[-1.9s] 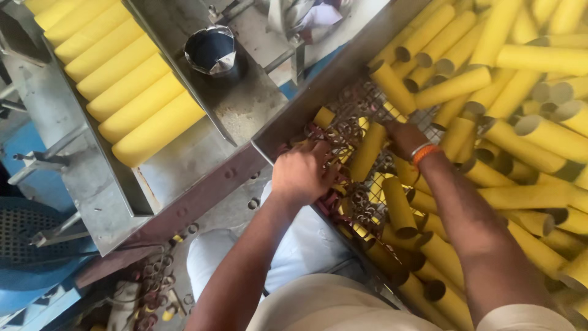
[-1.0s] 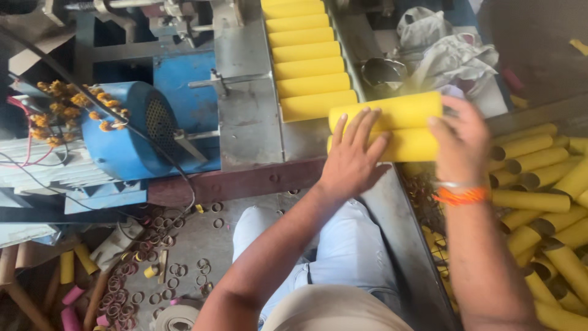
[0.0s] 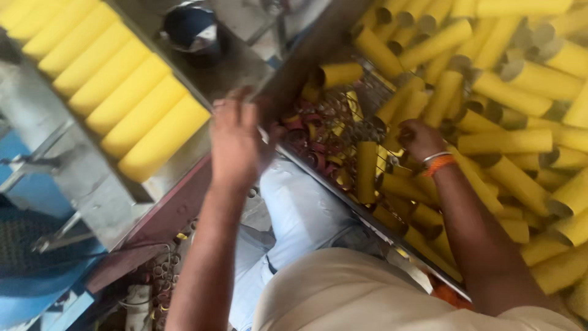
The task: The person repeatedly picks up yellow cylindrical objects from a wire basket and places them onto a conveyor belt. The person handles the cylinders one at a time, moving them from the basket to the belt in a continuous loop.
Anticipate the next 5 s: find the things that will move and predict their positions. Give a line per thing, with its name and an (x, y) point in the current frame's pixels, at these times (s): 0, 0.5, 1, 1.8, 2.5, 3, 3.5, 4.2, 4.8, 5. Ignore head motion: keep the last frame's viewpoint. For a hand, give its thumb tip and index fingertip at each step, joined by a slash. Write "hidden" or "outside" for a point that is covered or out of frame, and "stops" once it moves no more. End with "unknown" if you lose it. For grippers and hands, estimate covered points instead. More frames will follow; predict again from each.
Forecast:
pair of yellow tubes: hidden hidden (383, 108) (344, 79) (173, 131) (141, 115) stops
pair of yellow tubes: hidden hidden hidden hidden hidden hidden (402, 103) (363, 94) (236, 144) (192, 141)
left hand: (276, 131)/(259, 99) (334, 146)/(328, 126) (334, 148)/(330, 122) (337, 146)/(323, 102) (213, 143)/(180, 108) (322, 130)/(308, 97) (324, 123)/(312, 115) (329, 120)/(322, 112) (213, 175)/(177, 153) (230, 177)/(179, 153)
right hand: (399, 139)/(401, 127) (362, 152)/(356, 134) (406, 91)/(415, 79) (414, 47)/(431, 6) (202, 89)/(198, 86) (377, 132)/(384, 114) (417, 79)/(439, 62) (370, 68)/(368, 65) (312, 78)/(307, 63) (240, 85)/(232, 63)

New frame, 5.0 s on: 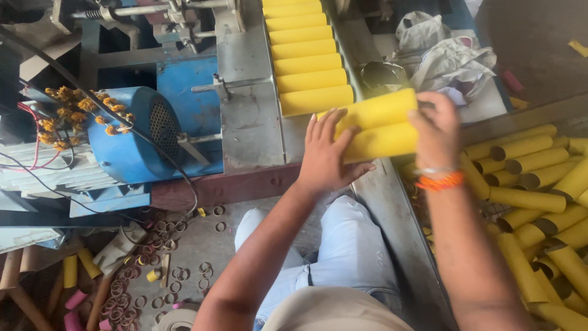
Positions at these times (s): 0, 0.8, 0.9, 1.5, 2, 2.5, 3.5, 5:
pair of yellow tubes: (377, 126) (330, 100) stops
yellow cardboard tube: hidden hidden hidden hidden (475, 206) (339, 135) (313, 60) (313, 60)
yellow cardboard tube: hidden hidden hidden hidden (533, 267) (450, 226) (332, 142) (313, 100)
left hand: (369, 167)/(355, 129) (382, 169)/(387, 140) (412, 190)/(421, 161) (433, 209)/(432, 188) (455, 223)/(480, 172) (351, 149)/(369, 114) (338, 159)/(349, 126) (425, 216)/(433, 202)
right hand: (411, 116)/(418, 100) (473, 225)/(494, 208) (459, 242)/(475, 227) (425, 242)/(425, 230) (495, 237)/(495, 198) (498, 199)/(494, 170) (408, 192)/(433, 171) (465, 245)/(453, 239)

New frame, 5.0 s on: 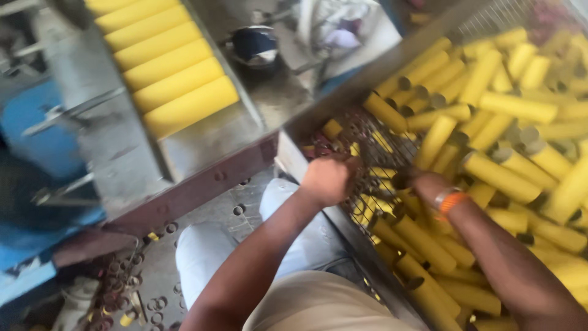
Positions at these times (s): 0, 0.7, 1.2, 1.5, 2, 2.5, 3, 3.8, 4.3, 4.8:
yellow cardboard tube: hidden (274, 116) (221, 118) (169, 48) stops
yellow cardboard tube: hidden (317, 173) (316, 160) (274, 156) (219, 137) (193, 95) stops
pair of yellow tubes: hidden hidden hidden hidden (371, 140) (371, 140) (373, 135) (289, 112) (201, 124) (221, 122)
left hand: (352, 180)/(356, 163) (271, 149)/(258, 99) (239, 128)/(217, 97) (297, 176)/(287, 126) (260, 149)/(254, 115) (351, 154)/(349, 142) (349, 155)/(344, 147) (298, 170)/(266, 130) (231, 146)/(211, 106) (258, 148)/(245, 107)
right hand: (405, 185)/(395, 182) (344, 131)/(350, 107) (356, 123)/(367, 103) (332, 139)/(334, 126) (394, 147)/(397, 139) (351, 168)/(373, 162) (378, 155)/(378, 153) (357, 88)/(358, 72) (258, 92)/(246, 81) (404, 177)/(404, 171)

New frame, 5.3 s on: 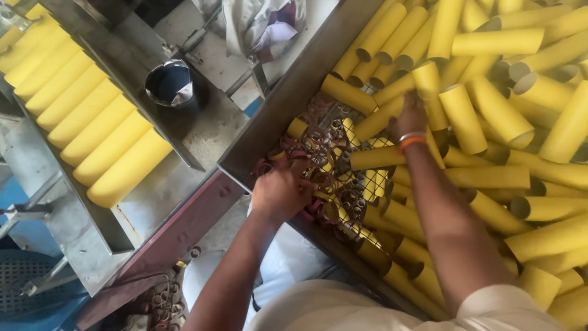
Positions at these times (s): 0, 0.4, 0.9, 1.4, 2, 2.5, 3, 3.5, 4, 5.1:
pair of yellow tubes: hidden hidden (423, 168) (240, 180) (150, 188) (113, 169) stops
pair of yellow tubes: hidden hidden hidden hidden hidden (384, 135) (374, 142) (402, 122) (349, 139) (158, 188)
left hand: (310, 188)/(307, 165) (314, 180)/(309, 158) (318, 178)/(307, 168) (301, 222)/(264, 172) (187, 196)/(156, 174) (259, 190)/(238, 159) (316, 196)/(308, 169) (313, 192)/(305, 168) (295, 211)/(274, 178) (195, 202)/(157, 179)
right hand: (391, 116)/(405, 93) (380, 112)/(384, 92) (419, 146)/(420, 136) (317, 125)/(314, 115) (181, 141)/(173, 139) (393, 157)/(399, 151) (386, 138)/(404, 122) (433, 118)/(439, 113) (407, 117)/(407, 106) (340, 145)/(339, 137)

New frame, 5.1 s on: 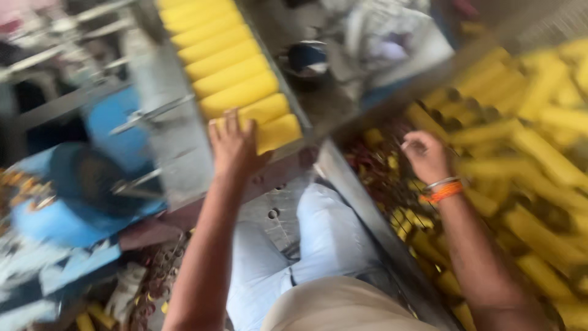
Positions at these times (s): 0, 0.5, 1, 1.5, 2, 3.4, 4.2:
pair of yellow tubes: (257, 124) (236, 92) stops
pair of yellow tubes: hidden hidden (433, 183) (418, 157) (426, 145) (212, 98) (212, 98)
left hand: (272, 151)/(250, 120) (377, 186)/(374, 162) (381, 178)/(377, 164) (388, 180)/(382, 162) (397, 181)/(397, 149) (373, 185)/(372, 160) (369, 192)/(368, 163)
right hand: (404, 146)/(405, 139) (424, 179)/(435, 170) (442, 190)/(466, 182) (446, 151)/(455, 142) (462, 139)/(468, 129) (425, 176)/(433, 168) (442, 170)/(451, 152)

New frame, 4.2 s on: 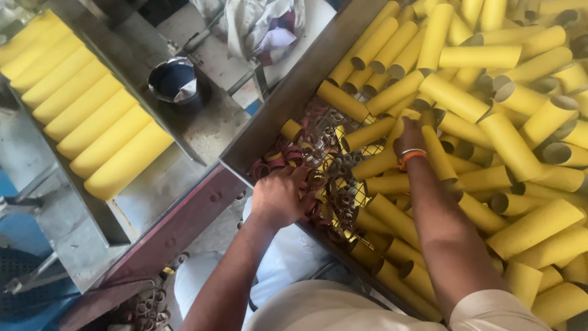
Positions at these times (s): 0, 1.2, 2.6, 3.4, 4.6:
pair of yellow tubes: (379, 162) (186, 147) (117, 160) stops
yellow cardboard tube: hidden hidden hidden (396, 172) (190, 174)
left hand: (312, 198)/(304, 167) (254, 181)/(218, 143) (313, 206)/(308, 182) (320, 208)/(314, 183) (222, 170)/(203, 138)
right hand: (399, 137)/(404, 116) (254, 93)/(256, 64) (375, 186)/(383, 169) (413, 181)/(418, 176) (275, 140)/(271, 113)

